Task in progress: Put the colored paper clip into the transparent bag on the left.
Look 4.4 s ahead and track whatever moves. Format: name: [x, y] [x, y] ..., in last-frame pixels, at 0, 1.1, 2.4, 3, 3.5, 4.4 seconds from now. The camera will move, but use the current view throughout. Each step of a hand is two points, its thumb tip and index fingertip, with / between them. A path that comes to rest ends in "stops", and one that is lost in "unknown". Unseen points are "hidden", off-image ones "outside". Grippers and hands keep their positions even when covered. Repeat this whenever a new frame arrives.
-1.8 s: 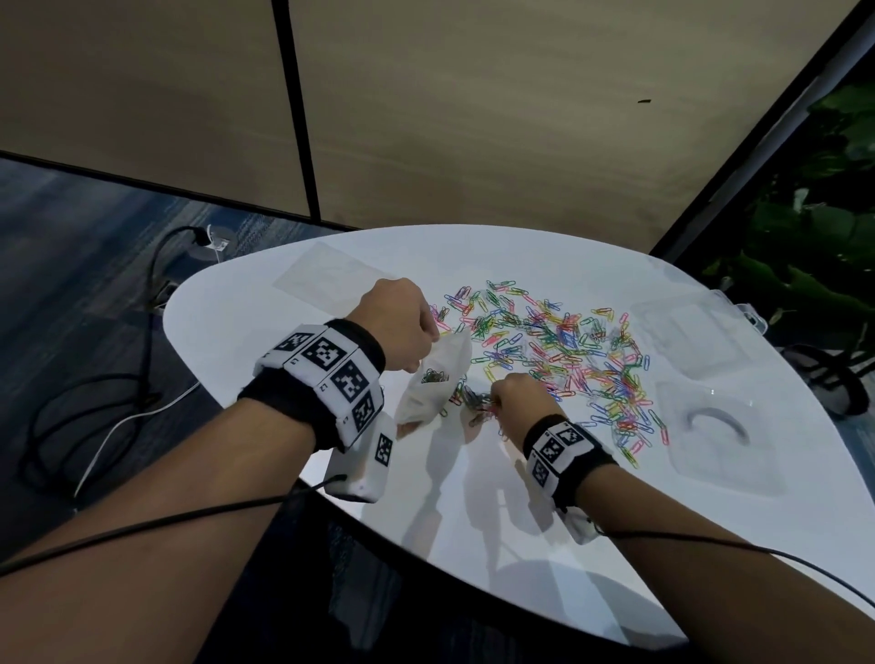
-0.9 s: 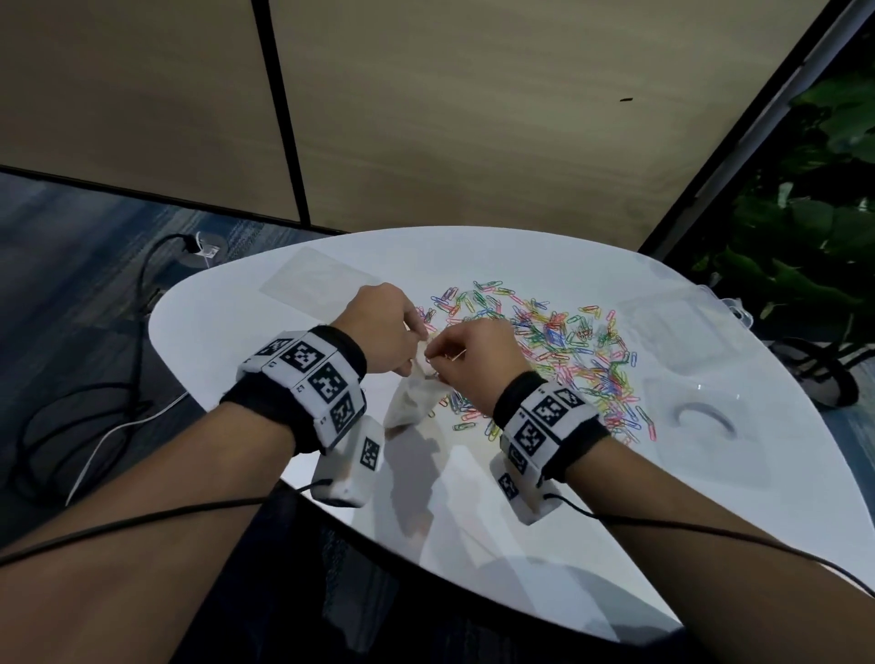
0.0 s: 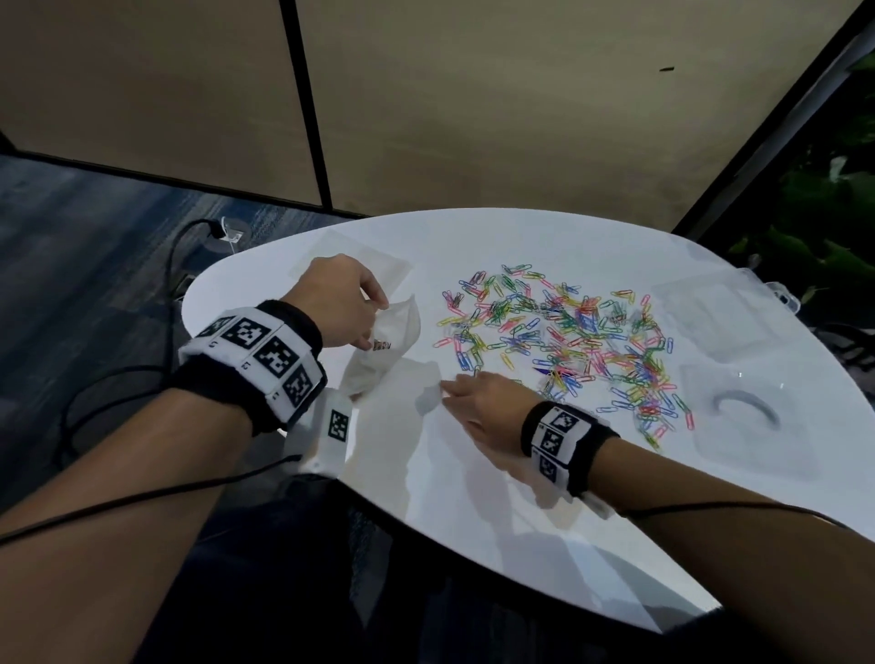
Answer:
transparent plastic bag: [383, 345] [434, 366] [440, 352] [452, 355] [480, 361] [452, 373]
pinch of colored paper clips: hidden hidden hidden [545, 396] [515, 315] hidden
left hand: [361, 303]/[380, 309] [437, 309]/[449, 317] [423, 305]/[437, 314] [440, 315]/[455, 322] [466, 328]/[482, 342] [465, 320]/[477, 329]
right hand: [464, 414]/[448, 402] [464, 327]/[459, 326] [474, 471]/[460, 413] [555, 389]/[546, 393] [518, 326]/[512, 317] [497, 332]/[493, 324]

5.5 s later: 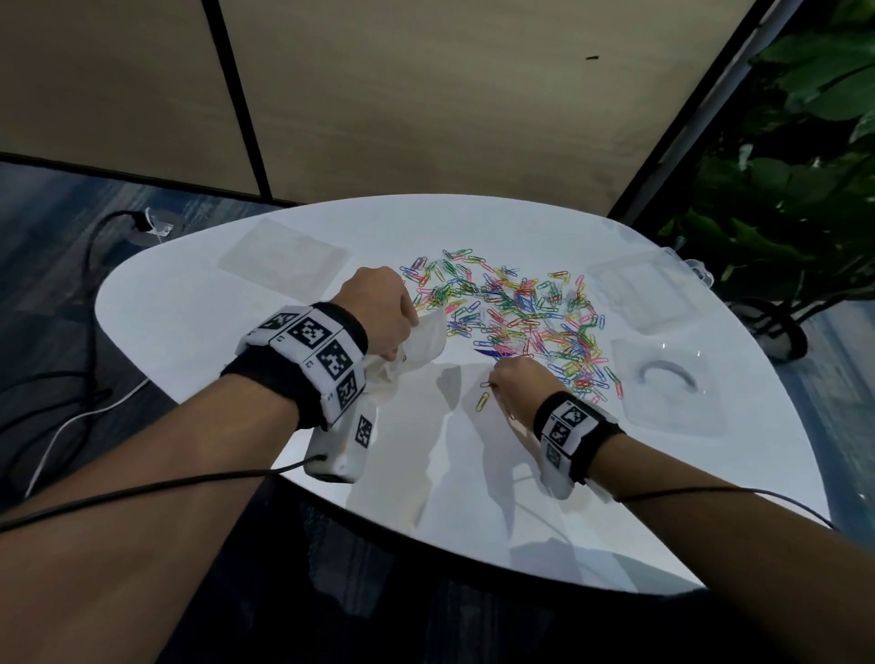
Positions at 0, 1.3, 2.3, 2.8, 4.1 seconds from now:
transparent plastic bag: [414, 348] [398, 339] [427, 347] [435, 365] [434, 353]
pinch of colored paper clips: hidden hidden [555, 372] [467, 328] hidden
left hand: [400, 317]/[415, 332] [378, 309]/[399, 317] [408, 321]/[430, 336] [443, 315]/[459, 325] [413, 304]/[432, 315]
right hand: [507, 382]/[501, 388] [470, 453]/[453, 410] [553, 366]/[555, 377] [474, 321]/[466, 321] [503, 364]/[512, 324]

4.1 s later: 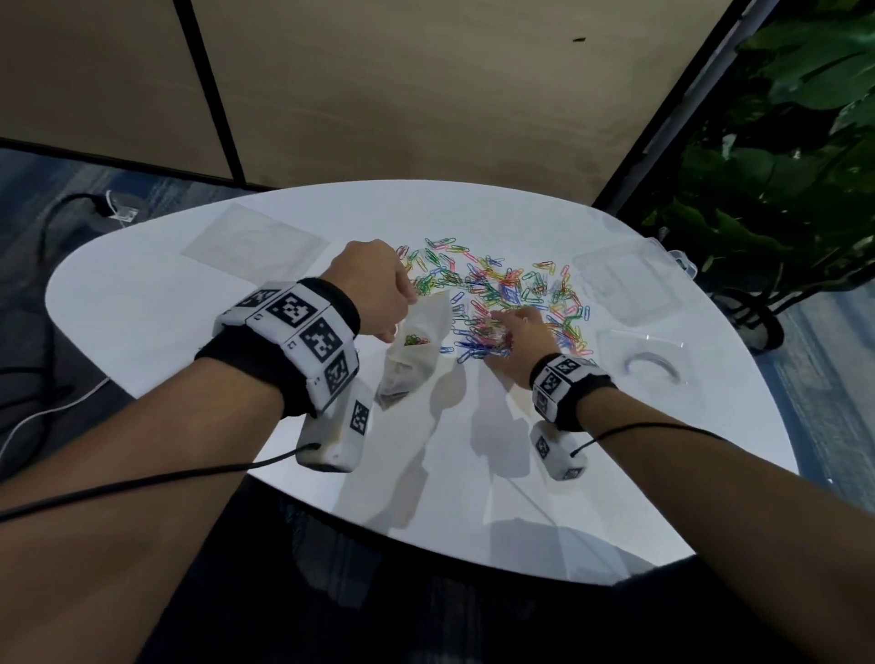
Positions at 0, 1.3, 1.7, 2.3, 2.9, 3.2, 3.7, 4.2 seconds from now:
transparent plastic bag: [414, 348] [409, 362] [400, 348] [399, 347] [406, 347] [401, 361] [378, 341] [364, 340]
pinch of colored paper clips: [492, 333] [424, 319] hidden hidden hidden hidden hidden hidden
pinch of colored paper clips: hidden hidden hidden [484, 339] [440, 287] [415, 322] hidden hidden
left hand: [392, 295]/[412, 308] [406, 300]/[424, 311] [381, 291]/[395, 300] [382, 306]/[394, 308] [392, 299]/[410, 309] [398, 294]/[412, 304] [348, 288]/[366, 301] [339, 288]/[360, 298]
right hand: [487, 357]/[496, 316] [433, 320]/[421, 315] [496, 320]/[487, 306] [490, 336]/[485, 339] [441, 283]/[437, 276] [418, 314]/[413, 312] [490, 328]/[495, 315] [440, 362]/[430, 346]

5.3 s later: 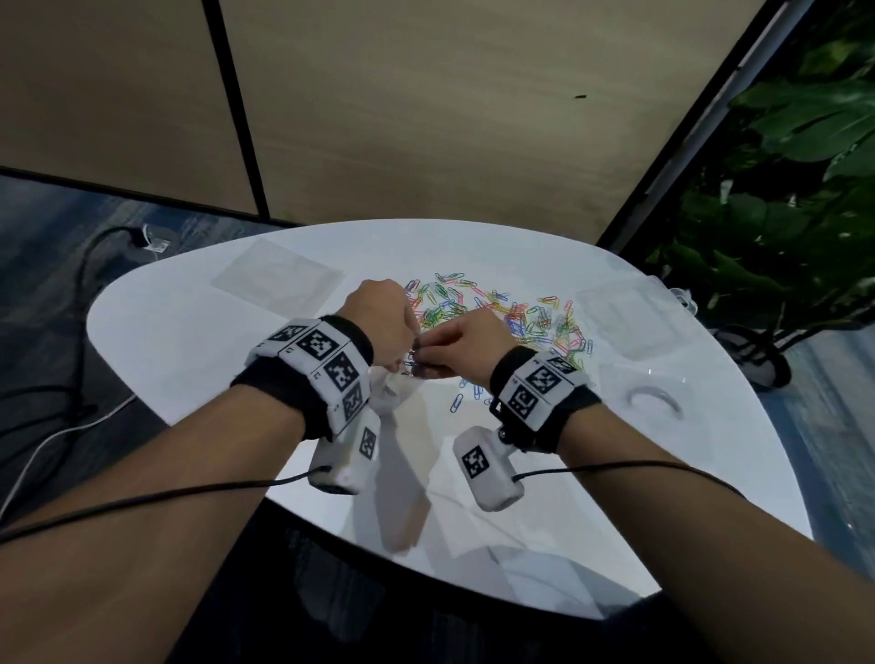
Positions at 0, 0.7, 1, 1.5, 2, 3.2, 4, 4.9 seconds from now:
transparent plastic bag: [391, 385] [399, 363] [402, 363] [411, 367] [410, 370] [412, 367] [403, 370] [406, 373]
pinch of colored paper clips: hidden hidden hidden [553, 370] [489, 318] hidden hidden hidden
pinch of colored paper clips: hidden hidden hidden hidden hidden hidden [501, 350] [423, 350]
left hand: [406, 329]/[421, 340] [388, 325]/[400, 327] [392, 334]/[405, 332] [398, 329]/[416, 341] [401, 331]/[418, 342] [406, 325]/[420, 335] [396, 330]/[411, 340] [407, 329]/[424, 336]
right hand: [423, 357]/[418, 349] [445, 439]/[431, 400] [501, 415]/[503, 374] [566, 378]/[556, 379] [502, 320]/[499, 317] [550, 453]/[573, 422] [515, 359]/[504, 358] [435, 347]/[423, 334]

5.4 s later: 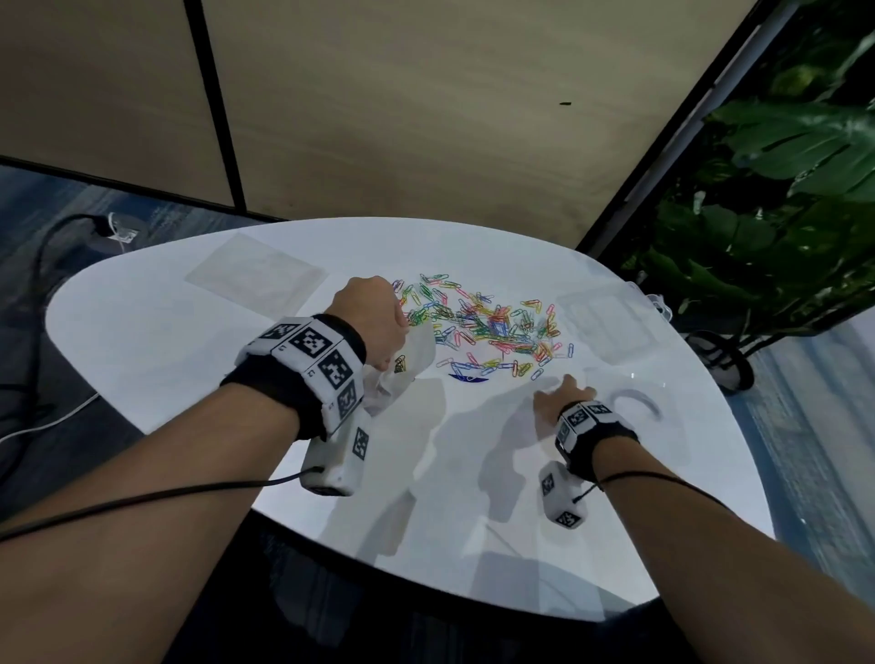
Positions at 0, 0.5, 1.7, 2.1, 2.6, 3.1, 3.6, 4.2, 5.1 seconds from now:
transparent plastic bag: [402, 366] [399, 368] [402, 367] [396, 375] [395, 364] [380, 368] [368, 368] [380, 369] [316, 358]
pinch of colored paper clips: hidden hidden hidden hidden hidden hidden [431, 358] [432, 297] hidden
left hand: [392, 333]/[405, 337] [390, 338]/[407, 340] [393, 330]/[412, 342] [390, 326]/[409, 334] [384, 333]/[398, 331] [362, 319]/[380, 328] [338, 320]/[362, 328] [374, 325]/[383, 333] [291, 310]/[315, 322]
right hand: [550, 405]/[564, 390] [519, 392]/[543, 374] [445, 316]/[437, 315] [445, 343]/[415, 340] [553, 388]/[554, 372] [456, 398]/[465, 358] [450, 359]/[442, 365] [442, 297]/[433, 291] [414, 388]/[447, 355]

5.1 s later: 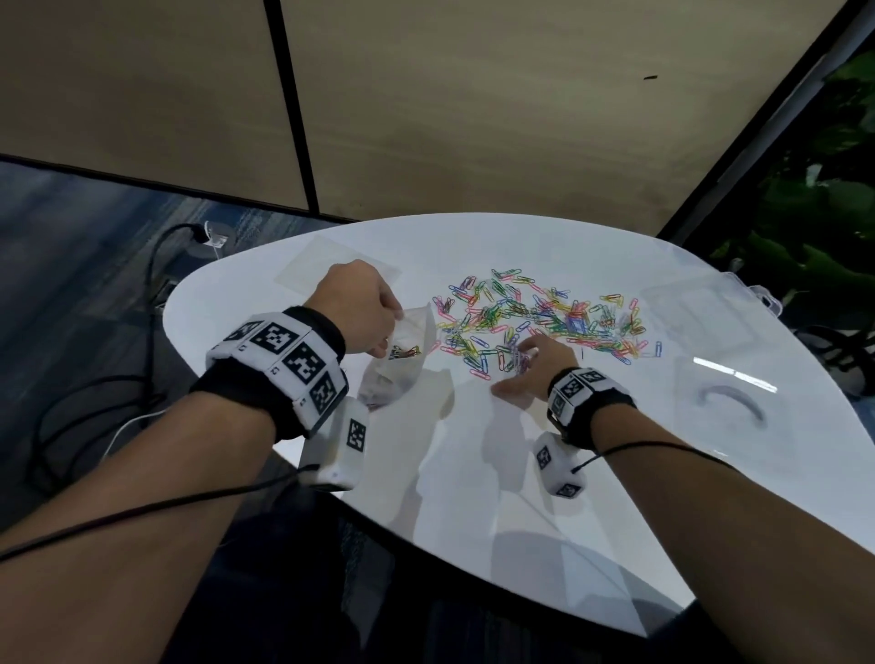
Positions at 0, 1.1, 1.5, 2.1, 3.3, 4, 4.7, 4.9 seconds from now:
transparent plastic bag: [399, 356] [402, 354] [396, 368] [377, 350] [404, 348] [384, 361] [389, 346] [392, 345]
pinch of colored paper clips: [520, 359] [492, 281] [406, 330] hidden hidden hidden hidden hidden
pinch of colored paper clips: hidden hidden hidden hidden [425, 289] [400, 341] hidden hidden
left hand: [376, 309]/[398, 321] [379, 308]/[401, 321] [386, 306]/[405, 315] [350, 296]/[366, 308] [388, 305]/[406, 319] [375, 307]/[398, 318] [369, 304]/[386, 315] [368, 303]/[388, 316]
right hand: [491, 386]/[522, 353] [493, 286]/[488, 284] [415, 338]/[411, 328] [446, 277]/[433, 275] [430, 290]/[427, 286] [417, 331]/[391, 337] [450, 413]/[437, 371] [509, 385]/[494, 355]

